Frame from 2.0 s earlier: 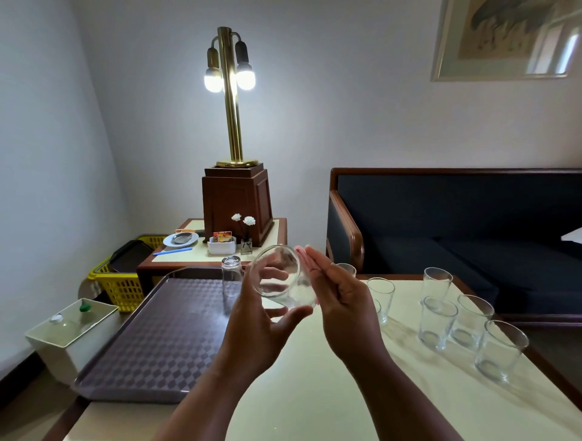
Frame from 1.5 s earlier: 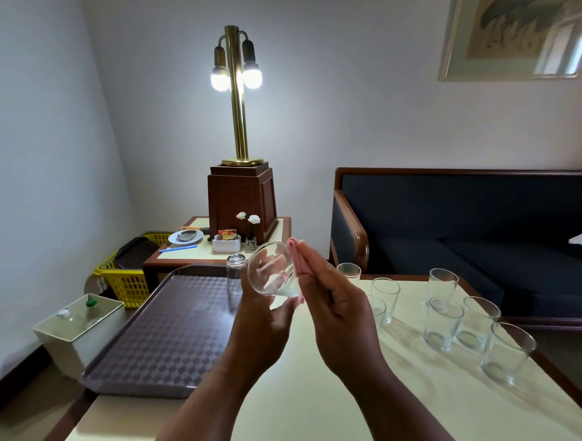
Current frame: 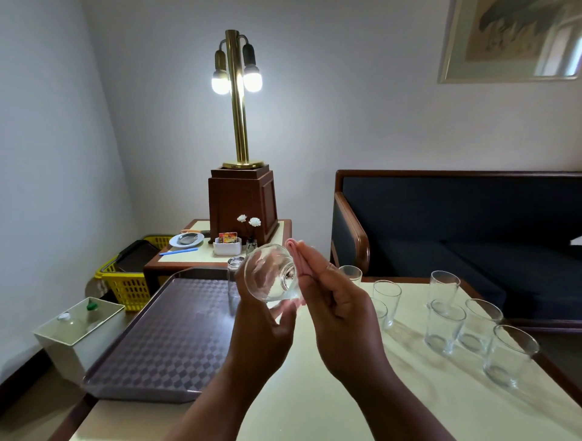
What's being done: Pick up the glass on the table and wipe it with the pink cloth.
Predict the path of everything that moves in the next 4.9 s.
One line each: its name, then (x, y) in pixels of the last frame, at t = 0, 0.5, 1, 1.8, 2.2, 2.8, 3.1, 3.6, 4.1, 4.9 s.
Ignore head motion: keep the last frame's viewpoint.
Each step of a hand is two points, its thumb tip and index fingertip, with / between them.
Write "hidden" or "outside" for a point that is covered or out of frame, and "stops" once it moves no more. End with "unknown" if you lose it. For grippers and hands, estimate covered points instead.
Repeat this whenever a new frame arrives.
clear drinking glass: (274, 275) (275, 279) (284, 271) (285, 275) (276, 276) (279, 277) (279, 276) (275, 272) (278, 268) (286, 273)
pink cloth: (297, 258) (298, 260) (310, 262) (309, 263) (306, 267) (298, 259) (308, 264) (297, 259) (305, 259) (312, 260)
left hand: (302, 301)/(267, 255) (308, 304)/(275, 264) (312, 300)/(269, 250) (316, 303)/(271, 251) (310, 302)/(273, 257) (305, 311)/(269, 259) (316, 307)/(276, 255) (310, 311)/(282, 260) (305, 303)/(266, 252) (313, 308)/(277, 254)
right hand: (302, 276)/(296, 244) (302, 275)/(297, 245) (313, 273)/(310, 243) (313, 272)/(309, 243) (310, 278)/(307, 247) (306, 281)/(305, 246) (309, 280)/(306, 248) (304, 283)/(302, 245) (310, 277)/(307, 244) (317, 273)/(315, 243)

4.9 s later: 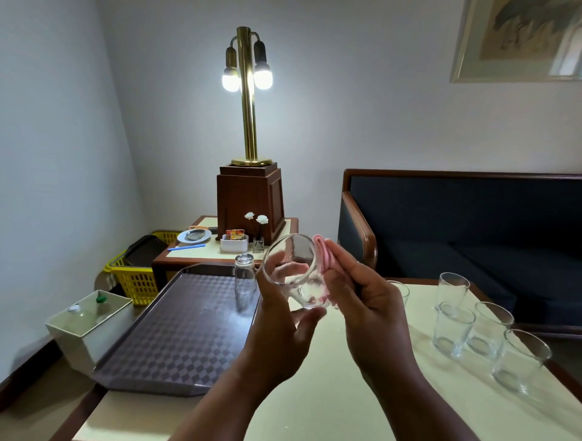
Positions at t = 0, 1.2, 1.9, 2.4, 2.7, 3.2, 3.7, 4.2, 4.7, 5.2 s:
clear drinking glass: (296, 270) (302, 293) (309, 317) (306, 313) (298, 316) (303, 316) (302, 319) (301, 313) (306, 308) (309, 300)
pink cloth: (324, 257) (331, 275) (332, 300) (332, 289) (320, 294) (325, 293) (322, 295) (322, 290) (326, 291) (331, 291)
left hand: (322, 306)/(287, 251) (303, 318)/(301, 267) (304, 335)/(304, 295) (319, 329)/(309, 294) (307, 329)/(298, 294) (311, 331)/(306, 288) (316, 340)/(310, 296) (318, 330)/(307, 290) (317, 326)/(305, 287) (315, 317)/(303, 281)
right hand: (328, 271)/(327, 241) (316, 285)/(330, 241) (317, 300)/(325, 301) (323, 290)/(320, 282) (315, 301)/(312, 273) (321, 299)/(320, 289) (318, 294)/(314, 289) (320, 293)/(317, 285) (324, 291)/(320, 283) (327, 288)/(321, 284)

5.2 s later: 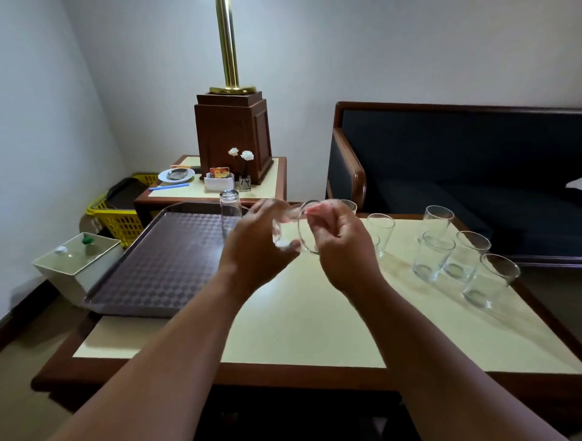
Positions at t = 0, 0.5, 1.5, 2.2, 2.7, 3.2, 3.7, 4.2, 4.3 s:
clear drinking glass: (294, 226) (296, 224) (290, 224) (288, 225) (295, 227) (265, 213) (303, 236) (292, 235) (299, 240)
pink cloth: (316, 213) (321, 216) (320, 211) (321, 216) (326, 219) (282, 237) (323, 212) (301, 217) (312, 215)
left hand: (300, 242)/(288, 207) (296, 231)/(280, 199) (298, 233)/(282, 191) (296, 229)/(274, 201) (301, 236)/(281, 199) (250, 185)/(297, 214) (317, 259)/(299, 228) (310, 253)/(290, 228) (317, 260)/(295, 233)
right hand: (311, 210)/(305, 206) (309, 215)/(307, 208) (309, 209)/(306, 205) (310, 213)/(305, 206) (317, 220)/(312, 211) (286, 247)/(284, 215) (321, 209)/(327, 201) (306, 222)/(301, 206) (315, 217)/(309, 204)

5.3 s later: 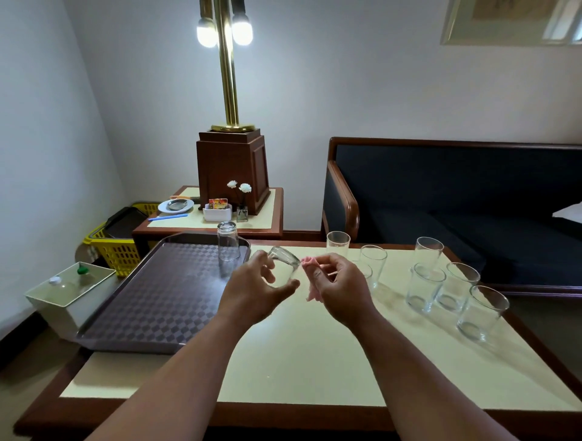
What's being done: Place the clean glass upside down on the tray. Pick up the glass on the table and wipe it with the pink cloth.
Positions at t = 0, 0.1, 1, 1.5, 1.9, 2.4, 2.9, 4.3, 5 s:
clear drinking glass: (278, 268) (267, 273) (195, 251) (194, 238) (192, 243) stops
pink cloth: (311, 276) (308, 282) (265, 272) (259, 260) (280, 298) (412, 352) (393, 330) (292, 226) (301, 229)
clear drinking glass: (365, 274) (365, 274) (365, 274) (365, 274) (365, 274) (365, 274) (357, 282) (269, 235) (275, 230)
left hand: (298, 280)/(273, 266) (290, 269)/(265, 266) (212, 248)/(189, 245) (211, 244)/(184, 237) (215, 268)/(192, 257) (331, 323)/(316, 306) (371, 291)/(349, 269) (288, 259)/(263, 222) (295, 255)/(266, 212)
right hand: (307, 261)/(308, 261) (304, 279)/(310, 279) (254, 280)/(267, 258) (251, 265)/(261, 247) (279, 302)/(281, 284) (419, 356)/(423, 367) (404, 332)/(401, 338) (292, 227)/(288, 210) (303, 231)/(299, 212)

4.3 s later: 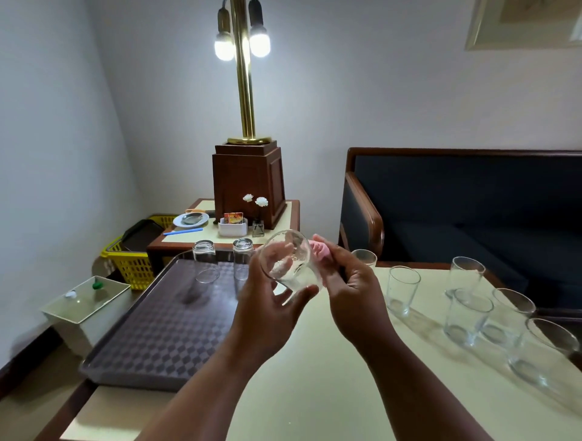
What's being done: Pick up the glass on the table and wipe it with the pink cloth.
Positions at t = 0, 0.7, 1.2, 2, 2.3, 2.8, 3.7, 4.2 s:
pink cloth: (319, 252) (330, 255) (320, 247) (324, 247) (332, 250) (331, 241) (339, 249) (330, 246)
clear drinking glass: (292, 261) (299, 256) (292, 256) (296, 256) (306, 263) (306, 256) (311, 255) (300, 257)
left hand: (314, 290)/(285, 247) (324, 287)/(289, 236) (321, 292)/(290, 243) (325, 292)/(289, 240) (337, 295)/(301, 253) (327, 292)/(296, 243) (335, 288)/(298, 234) (323, 296)/(292, 244)
right hand: (320, 254)/(314, 233) (332, 259)/(327, 235) (324, 263)/(322, 230) (327, 262)/(326, 228) (334, 263)/(332, 231) (333, 256)/(333, 221) (340, 255)/(339, 225) (331, 260)/(331, 226)

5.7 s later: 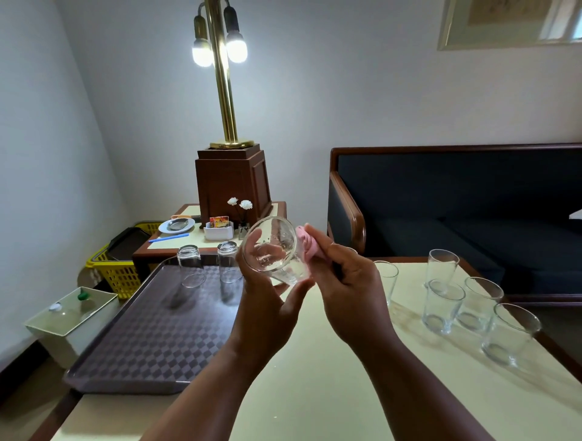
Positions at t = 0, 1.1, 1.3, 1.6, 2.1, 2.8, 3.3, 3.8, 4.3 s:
pink cloth: (308, 245) (308, 251) (296, 241) (293, 239) (302, 243) (297, 237) (315, 247) (303, 237) (310, 243)
left hand: (312, 281)/(265, 230) (300, 284)/(261, 232) (311, 280)/(256, 233) (303, 279)/(255, 232) (311, 276)/(256, 228) (313, 276)/(263, 231) (323, 282)/(265, 232) (312, 286)/(262, 233) (315, 277)/(268, 235)
right hand: (308, 255)/(307, 226) (306, 255)/(304, 225) (298, 256)/(296, 222) (298, 254)/(295, 221) (304, 251)/(303, 223) (304, 253)/(298, 219) (312, 246)/(308, 219) (307, 252)/(301, 219) (314, 249)/(308, 214)

